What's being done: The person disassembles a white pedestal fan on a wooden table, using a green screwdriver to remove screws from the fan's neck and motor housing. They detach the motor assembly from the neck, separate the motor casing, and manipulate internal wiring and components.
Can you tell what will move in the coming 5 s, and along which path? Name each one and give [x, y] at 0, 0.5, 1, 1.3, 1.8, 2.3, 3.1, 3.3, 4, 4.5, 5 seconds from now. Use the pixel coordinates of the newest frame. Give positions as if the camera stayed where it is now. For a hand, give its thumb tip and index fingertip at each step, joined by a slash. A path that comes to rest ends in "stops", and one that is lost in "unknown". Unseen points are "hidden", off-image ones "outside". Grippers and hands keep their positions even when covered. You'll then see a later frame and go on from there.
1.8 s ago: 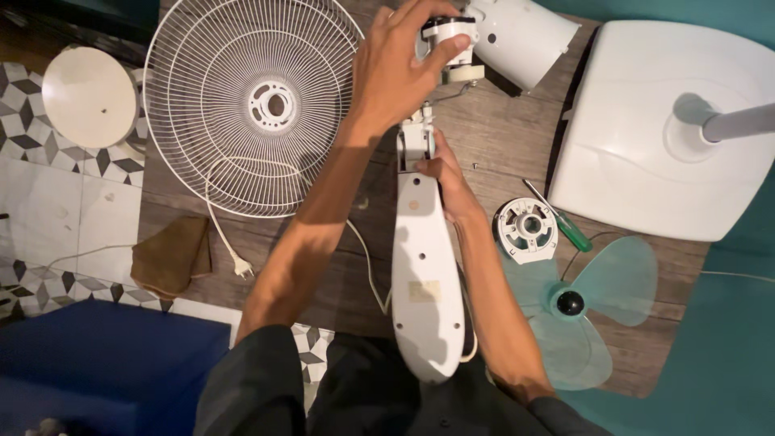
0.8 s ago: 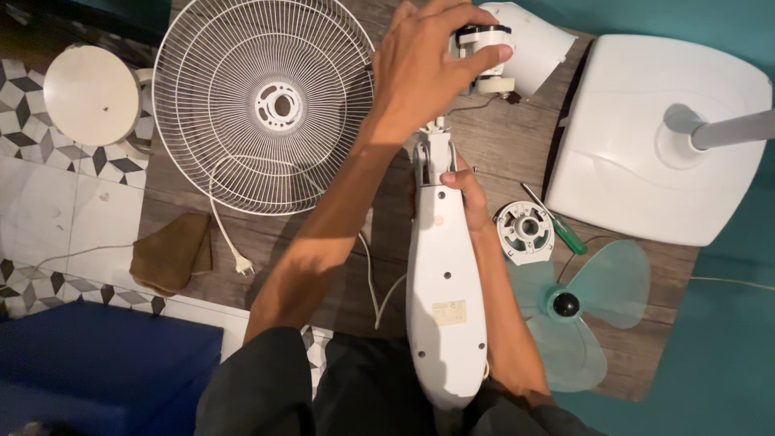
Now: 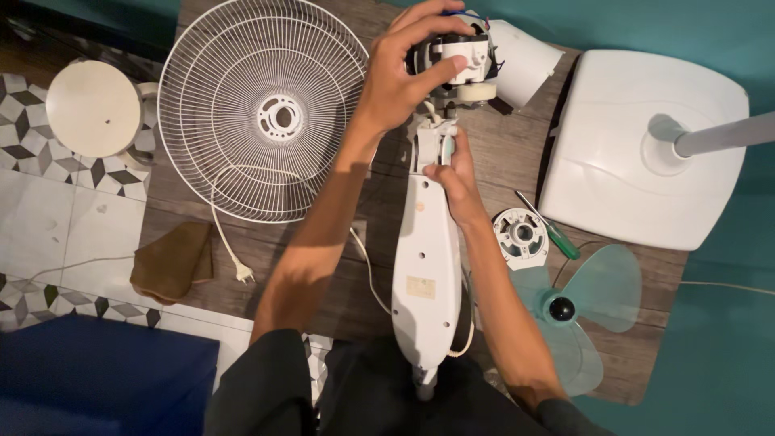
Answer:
white fan neck with motor assembly: [429, 224] [410, 216] [407, 236] [410, 231] stops
small black capacitor: hidden hidden [461, 122] [458, 123] [474, 122] [488, 118] [482, 133] [477, 134] [461, 141] [448, 141] [435, 144]
left hand: [457, 64]/[463, 34] [427, 71]/[441, 70] [420, 123]/[418, 118] [413, 126]/[413, 121] [417, 125]/[417, 124] [411, 117]/[421, 123] [420, 119]/[429, 118] [428, 121]/[430, 119] [425, 122]/[425, 96] [421, 120]/[427, 115] [417, 123]/[434, 125]
right hand: [432, 172]/[438, 127] [413, 174]/[432, 128] [403, 199]/[428, 159] [460, 167]/[439, 154] [476, 126]/[479, 109] [476, 128]/[487, 110] [487, 142]/[489, 127] [479, 152]/[492, 121] [458, 159]/[470, 127] [436, 152]/[459, 133] [425, 155]/[447, 138]

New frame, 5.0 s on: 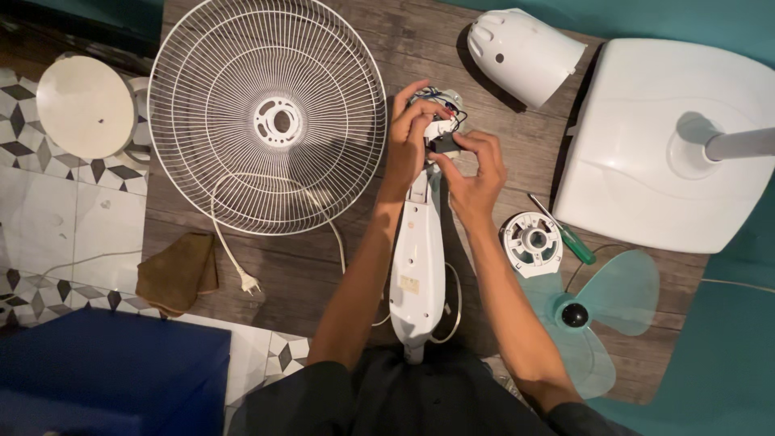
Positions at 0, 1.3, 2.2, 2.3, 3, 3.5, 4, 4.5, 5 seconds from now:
small black capacitor: [444, 143] [471, 120] [467, 120] [467, 112] [467, 92] [460, 92] [458, 110] [451, 114] [454, 117]
left hand: [424, 117]/[443, 119] [427, 124]/[445, 118] [442, 126]/[447, 117] [445, 127]/[447, 117] [459, 122]/[447, 117] [465, 117]/[440, 116] [455, 117]/[438, 112] [438, 115]/[438, 106] [442, 122]/[436, 112]
right hand: [433, 154]/[457, 137] [481, 127]/[476, 116] [480, 119]/[471, 111] [479, 117]/[475, 101] [484, 85]/[478, 66] [473, 102]/[480, 83] [467, 124]/[472, 98] [463, 130]/[461, 101] [471, 120]/[464, 104]

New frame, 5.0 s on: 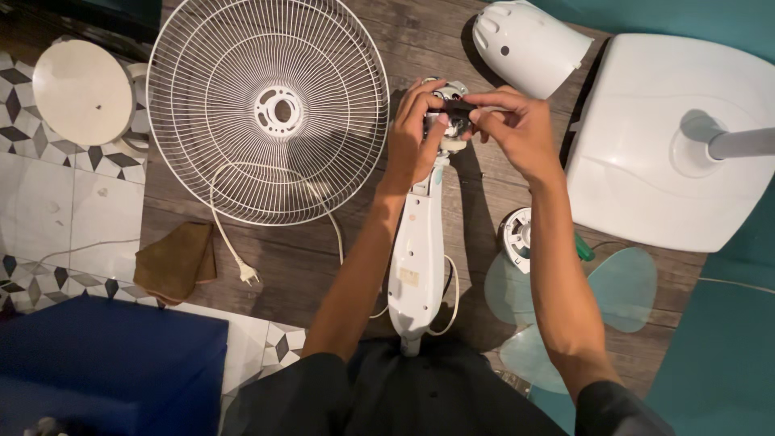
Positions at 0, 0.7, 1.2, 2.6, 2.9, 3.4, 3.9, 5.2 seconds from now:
small metal screw: hidden hidden hidden hidden [464, 182] [464, 182] [466, 185] [456, 129]
left hand: [446, 116]/[440, 106] [444, 108]/[443, 103] [444, 124]/[442, 107] [464, 115]/[454, 104] [461, 115]/[451, 105] [460, 116]/[452, 108] [457, 116]/[449, 108] [453, 111]/[444, 102]
right hand: [475, 115]/[469, 99] [477, 115]/[469, 103] [471, 119]/[465, 108] [476, 115]/[472, 96] [520, 120]/[514, 112] [470, 190]/[478, 180] [466, 185]/[472, 181] [462, 133]/[470, 125]

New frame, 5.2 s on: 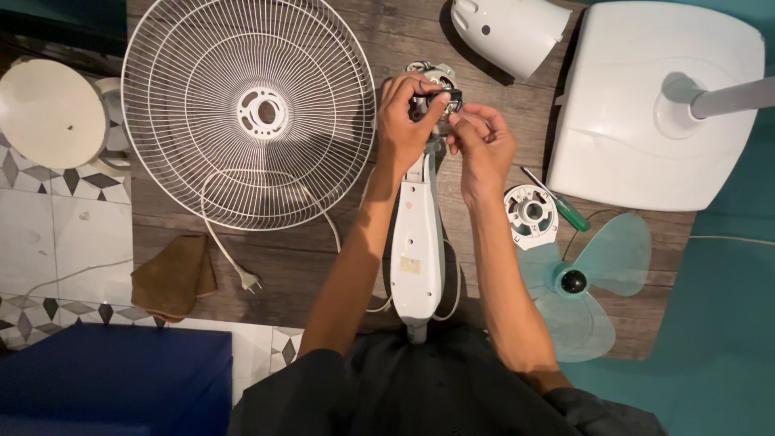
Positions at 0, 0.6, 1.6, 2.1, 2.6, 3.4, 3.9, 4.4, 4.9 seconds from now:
white fan neck with motor assembly: [417, 211] [417, 211] [420, 211] [435, 213] [435, 214] [431, 216] [422, 215] [414, 216] [413, 214]
green-handled screwdriver: [559, 203] [559, 203] [559, 203] [559, 203] [603, 213] [653, 243] [625, 320] [480, 277] [459, 272]
right hand: [455, 119]/[462, 110] [453, 117]/[473, 110] [476, 133]/[487, 122] [583, 221]/[591, 211] [582, 227]/[593, 210] [618, 241]/[639, 235] [589, 227]/[618, 222] [502, 190]/[532, 176] [497, 187]/[524, 174]

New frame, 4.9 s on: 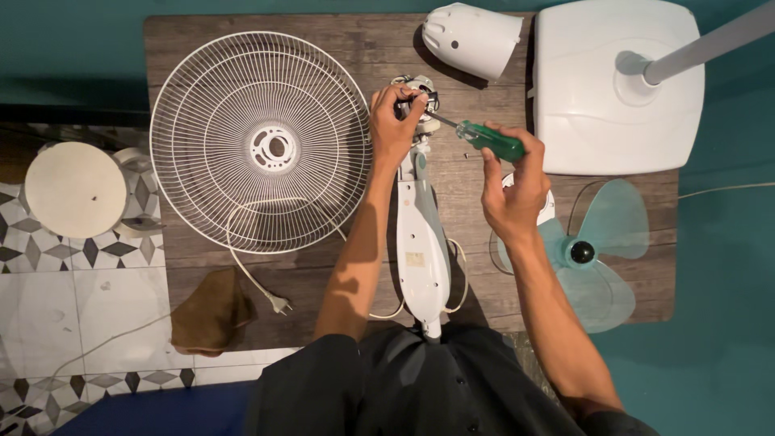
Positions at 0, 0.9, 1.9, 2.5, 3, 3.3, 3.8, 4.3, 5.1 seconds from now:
small black capacitor: [425, 98] [426, 97] [431, 98] [433, 98] [437, 96] [436, 97] [438, 96] [443, 97] [445, 100]
green-handled screwdriver: [473, 132] [476, 131] [458, 119] [455, 119] [466, 102] [468, 109] [471, 110] [484, 114] [481, 116]
left hand: [424, 98]/[415, 97] [424, 97]/[415, 96] [427, 98]/[418, 96] [429, 98]/[419, 95] [432, 96]/[419, 95] [432, 96]/[418, 94] [434, 97]/[416, 100] [437, 97]/[418, 99] [441, 99]/[421, 101]
right hand: [487, 149]/[506, 129] [487, 147]/[509, 126] [474, 136]/[473, 109] [465, 131]/[468, 100] [473, 113]/[495, 85] [477, 123]/[485, 85] [479, 127]/[502, 90] [488, 113]/[515, 104] [490, 137]/[510, 104]

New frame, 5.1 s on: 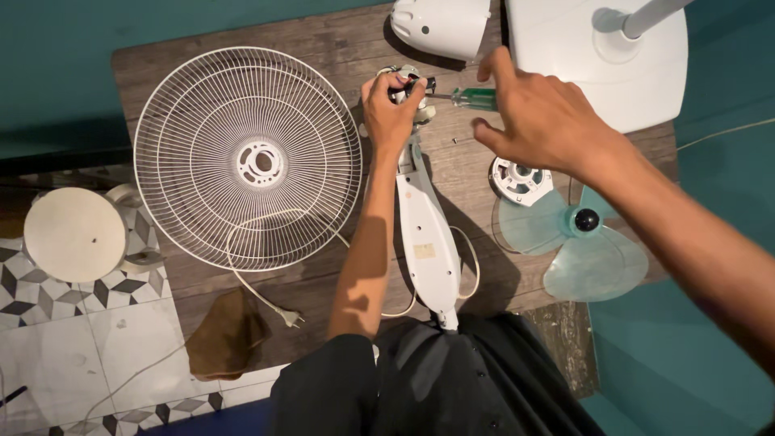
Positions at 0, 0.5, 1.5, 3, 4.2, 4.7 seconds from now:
small black capacitor: [427, 85] [428, 86] [441, 84] [436, 95] [444, 96] [444, 98]
green-handled screwdriver: [470, 98] [476, 94] [478, 88] [491, 86] [502, 93] [505, 94]
left hand: [423, 84]/[403, 88] [423, 84]/[402, 89] [437, 82]/[414, 88] [444, 82]/[441, 86] [454, 83]/[444, 94] [452, 85]/[446, 94]
right hand: [481, 118]/[498, 81] [486, 92]/[514, 90] [489, 103]/[504, 71] [510, 103]/[519, 62] [522, 106]/[538, 83] [524, 106]/[540, 81]

